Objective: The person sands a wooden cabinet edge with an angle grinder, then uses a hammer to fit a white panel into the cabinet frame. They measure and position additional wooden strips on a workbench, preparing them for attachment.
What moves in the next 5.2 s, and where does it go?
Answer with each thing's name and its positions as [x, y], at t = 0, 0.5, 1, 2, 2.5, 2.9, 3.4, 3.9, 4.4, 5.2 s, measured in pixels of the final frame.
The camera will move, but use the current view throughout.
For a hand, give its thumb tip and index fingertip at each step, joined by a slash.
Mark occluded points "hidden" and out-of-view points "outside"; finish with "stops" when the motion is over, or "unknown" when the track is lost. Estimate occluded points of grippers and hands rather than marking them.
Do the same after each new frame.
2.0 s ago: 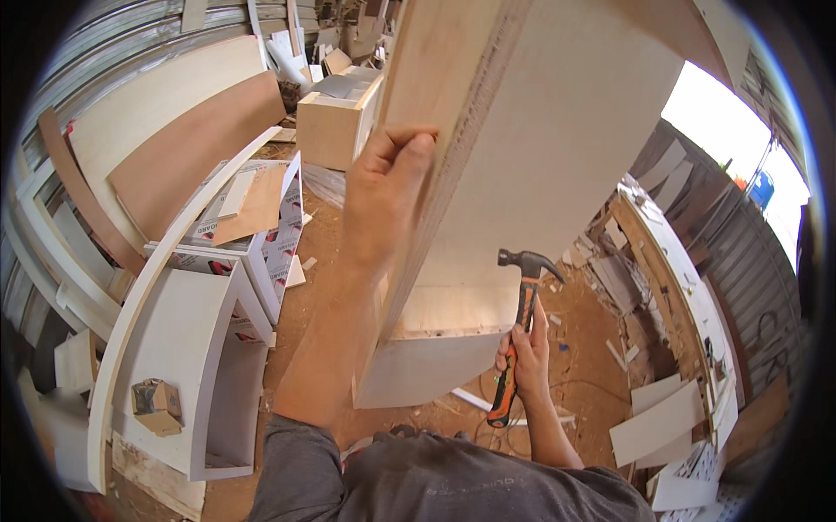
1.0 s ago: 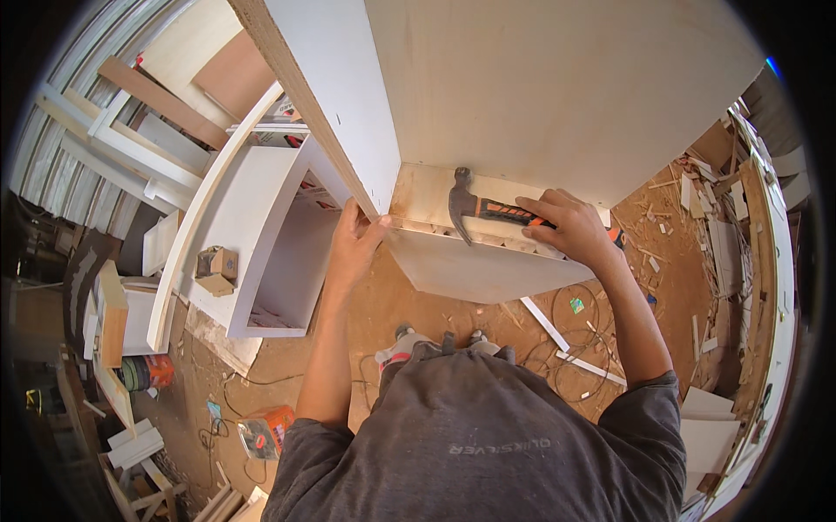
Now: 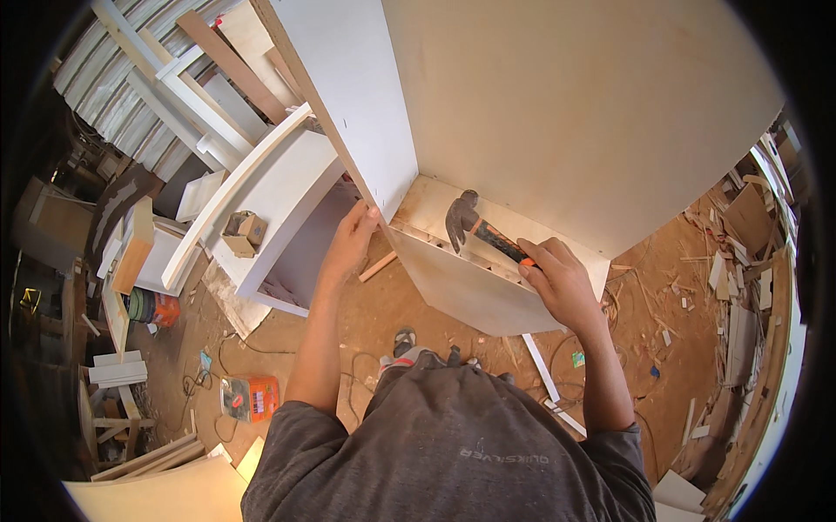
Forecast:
claw hammer with orange and black handle: [503, 244] [453, 279] [427, 286] [545, 267] [573, 262] [573, 262] hidden hidden hidden hidden
left hand: [378, 207]/[381, 198] [407, 178]/[414, 173] [409, 184]/[416, 179] [470, 349]/[468, 343] [498, 356]/[493, 360] [572, 292]/[567, 296] [576, 332]/[570, 336] [682, 345]/[675, 347] [698, 355]/[692, 352] [774, 337]/[773, 333]
right hand: [528, 268]/[524, 243] [438, 270]/[454, 248] [403, 271]/[425, 251] [568, 288]/[561, 263] [659, 343]/[669, 326] [552, 495]/[547, 497] [646, 429]/[644, 428] [680, 456]/[677, 455] [659, 461]/[656, 461] [769, 402]/[767, 403]

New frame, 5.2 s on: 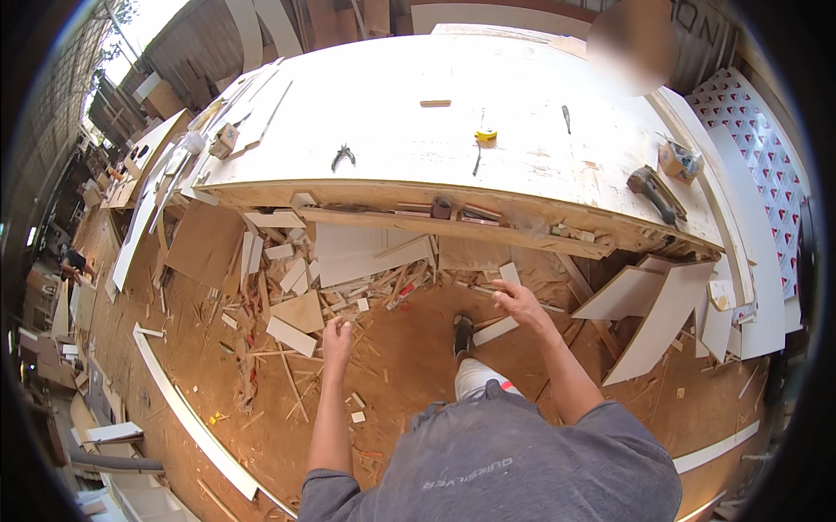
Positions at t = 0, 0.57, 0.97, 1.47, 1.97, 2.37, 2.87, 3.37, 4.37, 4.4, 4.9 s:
yellow tape measure: [486, 137] [483, 135] [491, 138] [485, 133] [485, 130] [480, 129] [485, 126] [485, 126] [378, 140] [373, 140] [354, 140]
small white rectangular board: [436, 86] [436, 86] [436, 86] [436, 86] [440, 77] [393, 106] [370, 115] [363, 112] stops
grey pneumatic nail gun: [656, 194] [656, 194] [656, 194] [656, 194] [656, 194] [656, 194] [656, 194] [655, 198] [470, 144] [461, 143] [433, 129]
small black pliers: [344, 157] [344, 157] [323, 142] [295, 143] stops
left hand: [345, 323]/[338, 317] [362, 168]/[347, 158] [336, 151]/[326, 140] [415, 98]/[410, 87] [445, 106]/[443, 94] [383, 145]/[383, 126] [372, 152]/[365, 136] [431, 162]/[426, 144] [386, 153]/[386, 147] [382, 153]/[383, 148] [357, 148]/[356, 139]
right hand: [496, 292]/[492, 281] [474, 140]/[487, 123] [486, 145]/[492, 128] [479, 142]/[486, 126] [475, 140]/[482, 125] [470, 139]/[477, 125] [539, 156]/[547, 149] [655, 217]/[663, 206] [451, 147]/[461, 149] [442, 146]/[452, 148] [551, 139]/[553, 140]

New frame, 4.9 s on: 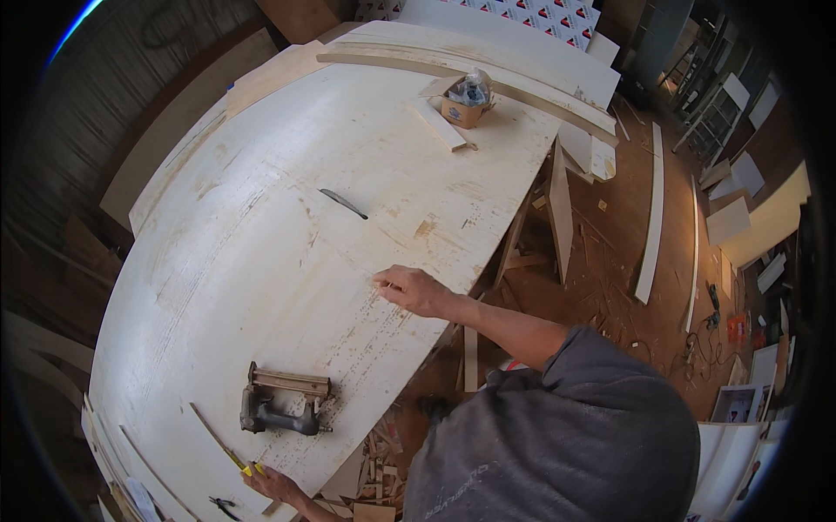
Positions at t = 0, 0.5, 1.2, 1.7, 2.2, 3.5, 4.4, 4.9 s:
long T-shaped wooden saw fence: [490, 76] [498, 88] [503, 73] [537, 63] [519, 106] [383, 312] [364, 326] [364, 337]
left hand: [262, 469]/[250, 463] [391, 290]/[375, 270] [547, 164]/[534, 155] [578, 125]/[573, 124] [521, 214]/[513, 200] [445, 403]/[432, 399] [482, 434]/[464, 430] [443, 494]/[433, 485]
right hand: [387, 288]/[382, 277] [613, 148]/[617, 155] [624, 128]/[612, 126] [634, 109]/[622, 105] [649, 159]/[615, 153] [519, 390]/[507, 380] [492, 403]/[469, 388] [467, 429]/[454, 413]

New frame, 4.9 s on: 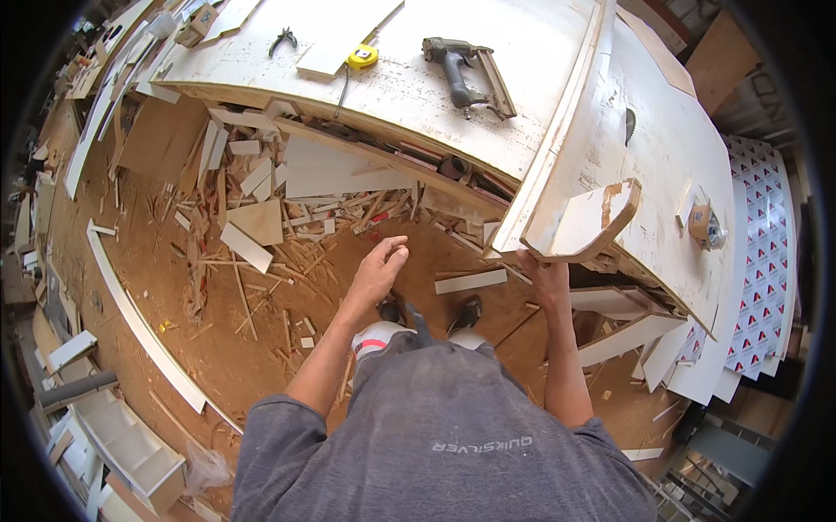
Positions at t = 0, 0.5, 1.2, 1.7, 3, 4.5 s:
long T-shaped wooden saw fence: [568, 144] [577, 116] stops
left hand: [405, 253]/[405, 242] [424, 277]/[425, 267] [454, 279]/[450, 278] [472, 362]/[468, 361] [509, 465]/[506, 465] [474, 507]/[470, 502]
right hand: [519, 250]/[525, 236] [509, 266]/[548, 234] [508, 388]/[513, 393] [370, 438]/[363, 436] outside outside

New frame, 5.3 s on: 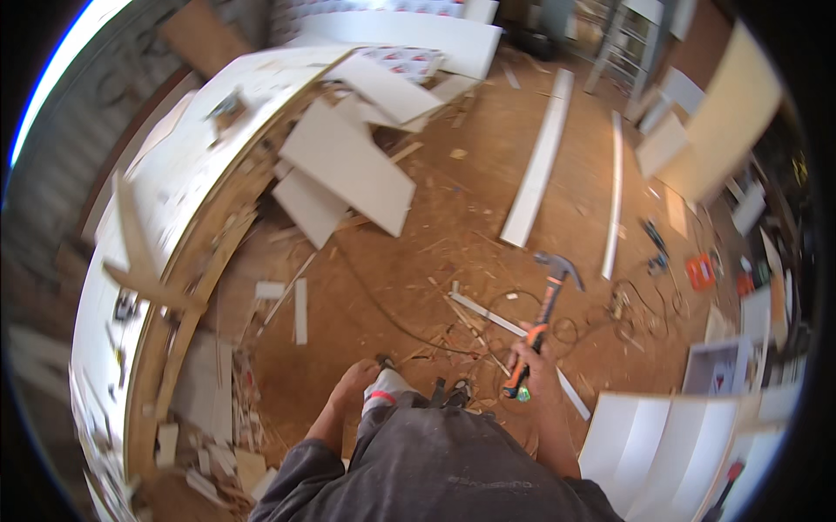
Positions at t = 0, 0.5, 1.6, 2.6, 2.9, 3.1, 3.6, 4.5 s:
claw hammer with orange and black handle: [539, 324] [340, 291] [149, 256] [123, 236] [123, 245] [125, 252] [141, 267] [191, 178]
long T-shaped wooden saw fence: [133, 241] [133, 241] [124, 267] [122, 275] [124, 282] [125, 290] [123, 281] [139, 247]
left hand: [375, 369]/[374, 372] [206, 373]/[211, 370] [122, 300]/[129, 305] [145, 351]/[155, 354] [145, 350]/[153, 350] [141, 345]/[150, 344] [125, 307]/[134, 304] [167, 245]/[165, 255]
right hand: [515, 343]/[519, 323] [332, 294]/[339, 298] [157, 260]/[161, 266] [129, 237]/[132, 242] [128, 247]/[132, 252] [129, 253]/[134, 260] [150, 272]/[155, 279] [194, 176]/[197, 180]

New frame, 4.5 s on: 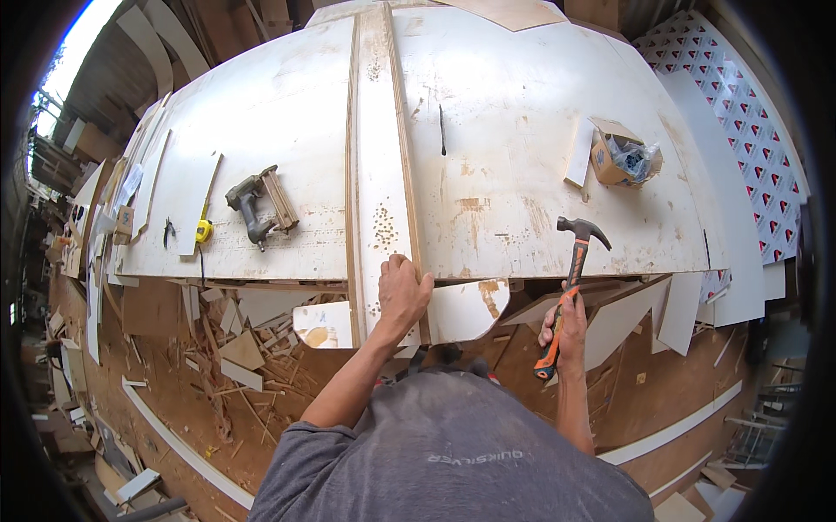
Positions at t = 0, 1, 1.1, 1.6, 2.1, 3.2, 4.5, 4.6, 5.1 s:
claw hammer with orange and black handle: [567, 294] [537, 246] [546, 246] [566, 243] [555, 241] [632, 218] hidden hidden hidden
yellow tape measure: [204, 231] [204, 231] [204, 231] [204, 231] [211, 228] [512, 199] [509, 153] [510, 154] hidden
long T-shaped wooden saw fence: [381, 183] [375, 164] [377, 166] [378, 157] [378, 157] [378, 157] [380, 185] [381, 187] [388, 188]
left hand: [428, 276]/[410, 274] [351, 223]/[341, 215] [355, 220]/[342, 212] [244, 233]/[233, 225] [219, 231]/[208, 219] [500, 199]/[498, 190] [343, 248]/[332, 246] [344, 248]/[334, 247] [352, 248]/[343, 243]
right hand: [571, 296]/[562, 285] [535, 252]/[539, 247] [538, 254]/[550, 246] [561, 261]/[575, 243] [553, 272]/[575, 256] [503, 209]/[502, 179] [508, 165]/[502, 147] [508, 165]/[503, 147] unknown

